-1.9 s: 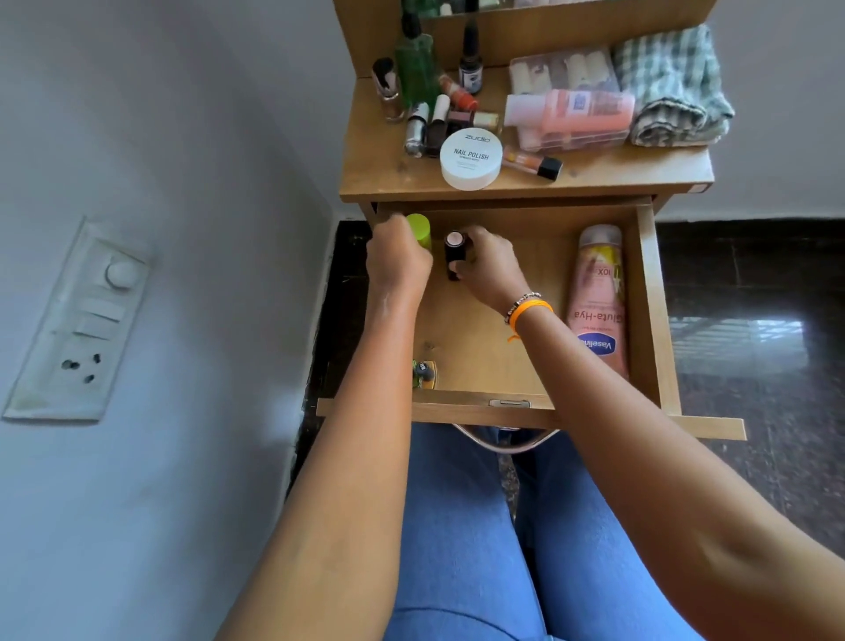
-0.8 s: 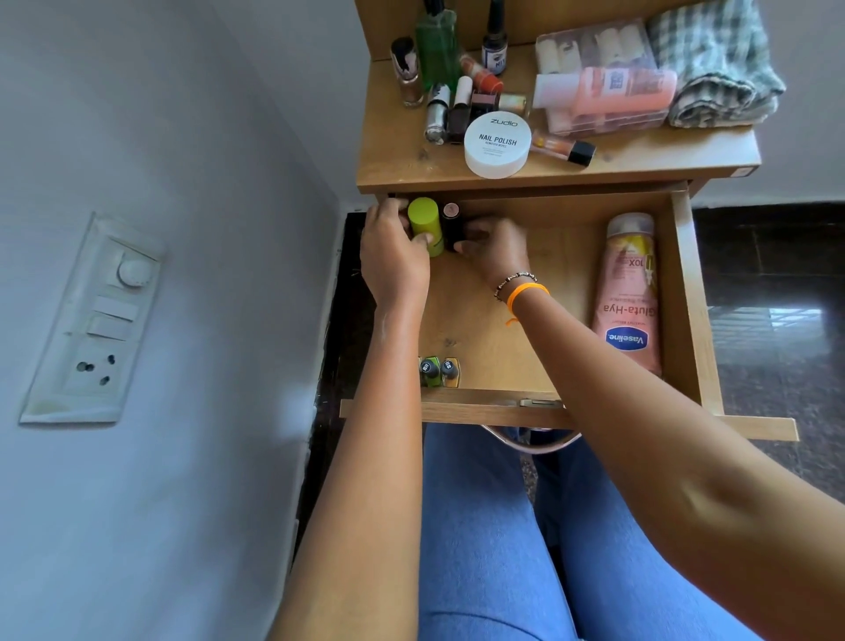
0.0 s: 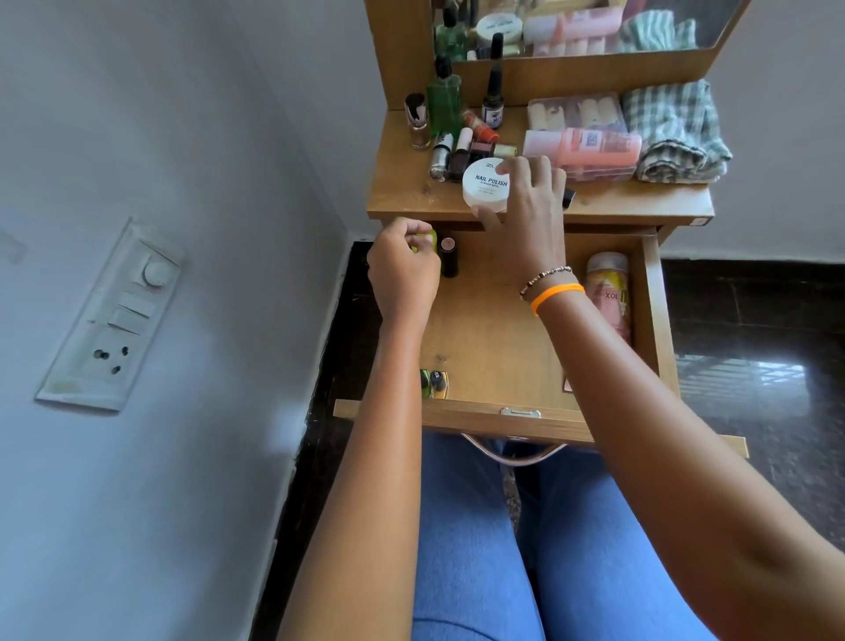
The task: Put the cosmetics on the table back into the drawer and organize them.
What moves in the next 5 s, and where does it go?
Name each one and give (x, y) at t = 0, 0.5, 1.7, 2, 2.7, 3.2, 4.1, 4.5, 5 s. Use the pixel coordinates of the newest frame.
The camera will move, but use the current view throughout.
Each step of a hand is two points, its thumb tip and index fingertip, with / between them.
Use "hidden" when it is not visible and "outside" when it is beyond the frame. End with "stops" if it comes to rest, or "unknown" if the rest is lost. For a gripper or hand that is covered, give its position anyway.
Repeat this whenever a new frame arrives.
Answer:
round white nail polish remover jar: (487, 184) (481, 196) (554, 278) stops
peach makeup tube with black cap: (568, 197) (568, 197) (568, 197) (554, 191) (443, 269) (429, 275) (424, 281) stops
dark nail polish with white cap: (461, 155) (461, 155) (461, 155) (461, 155) (461, 155) (458, 148) (471, 259) (445, 276) (440, 278)
left hand: (420, 236)/(427, 228) (417, 250)/(428, 242) (517, 315)/(530, 285) (500, 282)/(517, 269) (450, 272)/(450, 262) (441, 274)/(437, 266) (437, 284)/(427, 274) (429, 283)/(428, 272) (415, 282)/(420, 270)
right hand: (483, 202)/(506, 169) (466, 211)/(502, 174) (576, 250)/(569, 246) (559, 202)/(571, 187) (453, 289)/(459, 279) (449, 188)/(461, 159) (470, 281)/(474, 267) (450, 300)/(449, 281) (447, 303)/(448, 285)

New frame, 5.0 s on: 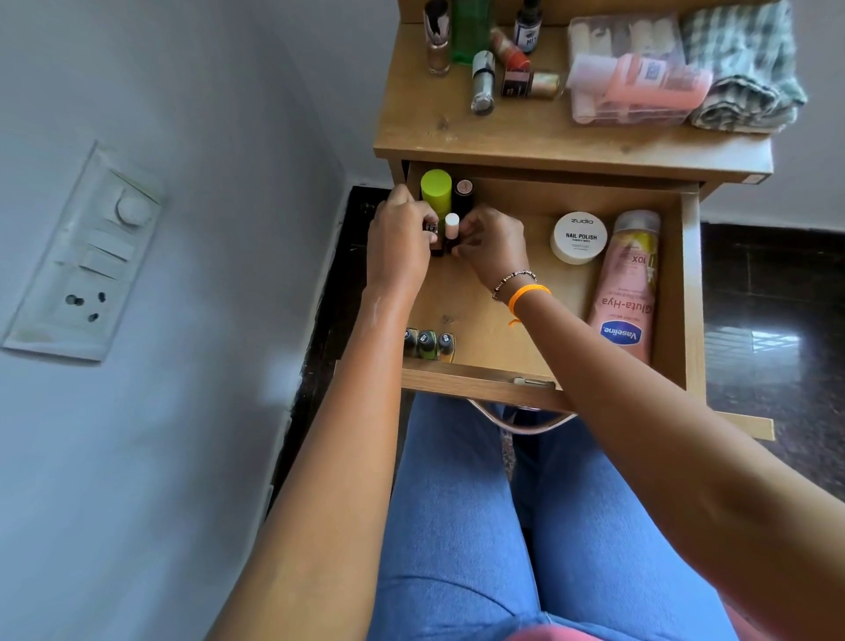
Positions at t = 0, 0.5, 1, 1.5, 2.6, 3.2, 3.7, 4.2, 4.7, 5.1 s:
silver nail polish bottle: (483, 82) (483, 82) (483, 82) (483, 82) (483, 82) (483, 82) (494, 61) (464, 134) (425, 236) (434, 254)
gold nail polish with dark cap: (531, 85) (531, 85) (531, 85) (531, 85) (531, 85) (531, 85) (512, 110) (493, 135) (482, 230) (471, 263)
left hand: (425, 234)/(430, 221) (419, 226)/(425, 223) (415, 224)/(426, 223) (417, 227)/(426, 218) (410, 228)/(428, 211) (429, 165)/(450, 156) (499, 64)/(480, 81) (470, 157)/(461, 162) (432, 249)/(423, 238) (434, 268)/(431, 257)
right hand: (458, 259)/(460, 239) (447, 262)/(457, 243) (466, 257)/(469, 236) (452, 252)/(456, 237) (467, 229)/(476, 211) (527, 164)/(520, 159) (520, 64)/(520, 53) (527, 131)/(519, 114) (480, 247)/(481, 220) (468, 279)/(469, 251)

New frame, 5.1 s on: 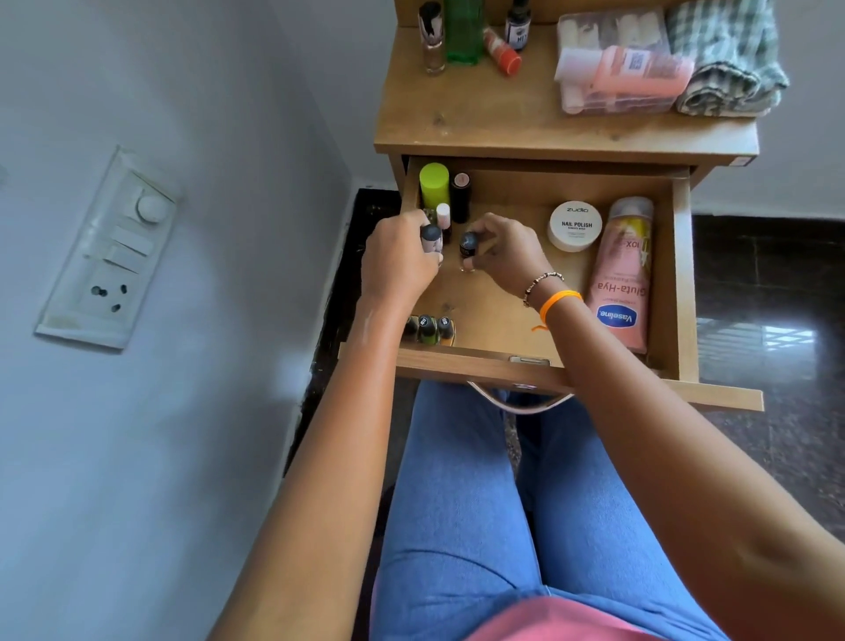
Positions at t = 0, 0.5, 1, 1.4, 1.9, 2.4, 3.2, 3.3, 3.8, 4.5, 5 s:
dark nail polish with white cap: (444, 221) (444, 221) (444, 221) (444, 221) (444, 221) (444, 225) (443, 282) stops
silver nail polish bottle: (432, 241) (426, 273) (420, 304) stops
gold nail polish with dark cap: (469, 251) (448, 295) (442, 302) stops
black nail polish bottle with white label: (518, 25) (518, 25) (518, 25) (518, 25) (518, 25) (518, 25) (518, 25) (518, 25) (518, 25) (516, 25) (531, 12)
left hand: (434, 256)/(430, 246) (422, 291)/(431, 285) (403, 300)/(427, 280) (395, 287)/(426, 268) (414, 220)/(420, 193) (409, 208)/(421, 200) (415, 245)/(423, 242) (413, 249)/(421, 246) (429, 209)/(437, 212) (437, 33)/outside (433, 29)/(430, 19)
right hand: (467, 267)/(467, 241) (453, 308)/(445, 286) (453, 313)/(444, 296) (455, 313)/(444, 294) (452, 218)/(451, 193) (457, 215)/(446, 208) (443, 283)/(440, 269) (443, 283)/(440, 269) (474, 217)/(462, 206) outside outside

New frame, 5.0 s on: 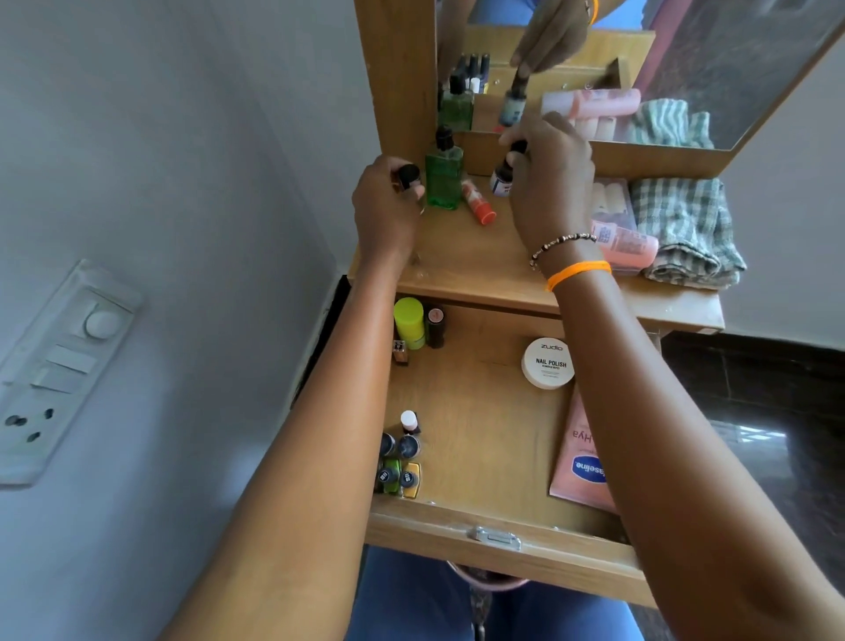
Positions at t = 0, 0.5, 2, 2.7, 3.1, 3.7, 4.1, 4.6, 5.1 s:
clear nail polish with glossy black cap: (411, 185) (384, 360) hidden hidden hidden (382, 427) stops
black nail polish bottle with white label: (507, 172) (442, 354) (424, 422) (422, 428) stops
coral lip balm tube: (478, 202) (478, 202) (478, 202) (478, 202) (478, 202) (468, 238) (437, 338) (417, 350) (414, 356)
left hand: (413, 183)/(411, 173) (387, 360)/(392, 334) (406, 419)/(413, 406) (393, 416)/(403, 389) (399, 343)/(426, 323) (382, 311)/(404, 294) (377, 341)/(397, 332) (405, 359)/(403, 335) (412, 354)/(402, 327)
right hand: (532, 158)/(511, 138) (454, 342)/(438, 331) (427, 430)/(416, 416) (428, 431)/(423, 412) (463, 310)/(444, 300) (488, 252)/(482, 239) (439, 365)/(438, 356) (419, 367)/(418, 360) (438, 366)/(442, 354)

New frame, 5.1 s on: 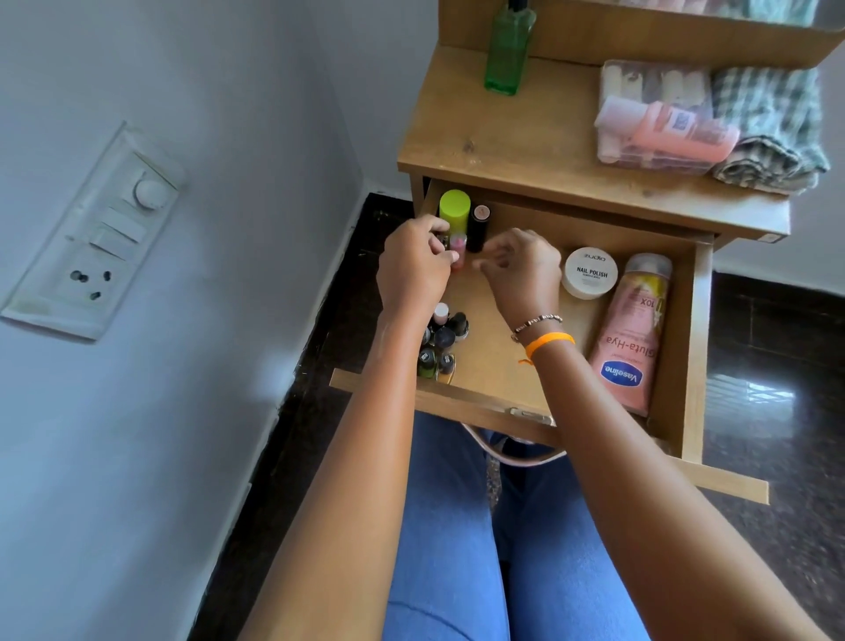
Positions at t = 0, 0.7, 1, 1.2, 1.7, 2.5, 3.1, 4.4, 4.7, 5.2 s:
green bottle with black cap: (508, 49) (504, 63) (512, 161) (518, 225) (484, 252) stops
pink bottle with pale cap: (668, 130) (668, 130) (668, 130) (668, 130) (668, 130) (668, 130) (658, 125) (734, 121) (727, 141) (666, 247)
clear plastic box of tubes: (655, 108) (655, 108) (655, 108) (655, 108) (655, 108) (655, 108) (655, 108) (668, 103) (628, 146) (578, 311)
left hand: (456, 248)/(447, 221) (448, 226)/(450, 205) (454, 239)/(457, 217) (458, 247)/(464, 227) (455, 260)/(458, 220) (479, 245)/(477, 220) (582, 175)/(598, 158) (624, 129)/(634, 117) (579, 173)/(573, 144) (523, 329)/(539, 258)
right hand: (479, 264)/(484, 253) (500, 85)/(516, 66) (510, 181)/(527, 167) (513, 242)/(529, 218) (485, 267)/(494, 239) (509, 271)/(520, 256) (684, 153)/(692, 100) (733, 156)/(728, 164) (722, 181)/(717, 178) (662, 278)/(658, 267)

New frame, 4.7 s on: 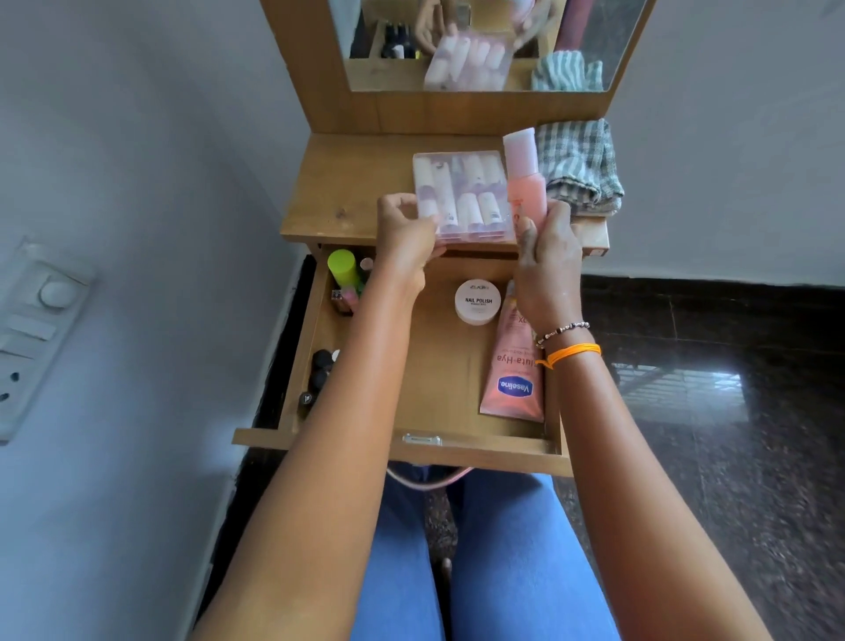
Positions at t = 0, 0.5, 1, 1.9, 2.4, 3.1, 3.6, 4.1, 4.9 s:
pink bottle with pale cap: (526, 185) (498, 275) (485, 326) (480, 306) (448, 324) (459, 328) (458, 327) (453, 325) (446, 328)
clear plastic box of tubes: (462, 197) (438, 344) (443, 386) (450, 384) (449, 389) stops
left hand: (429, 223)/(419, 201) (399, 363)/(401, 299) (406, 399)/(414, 339) (453, 399)/(441, 324) (443, 386)/(439, 343) (442, 359)/(443, 310) (434, 321)/(443, 307) (421, 322)/(437, 309) (464, 342)/(446, 303)
right hand: (530, 216)/(532, 213) (500, 301)/(502, 292) (490, 340)/(496, 336) (492, 322)/(499, 319) (482, 321)/(462, 313) (489, 310)/(458, 295) (485, 306)/(453, 297) (487, 309)/(459, 296) (480, 301)/(455, 290)

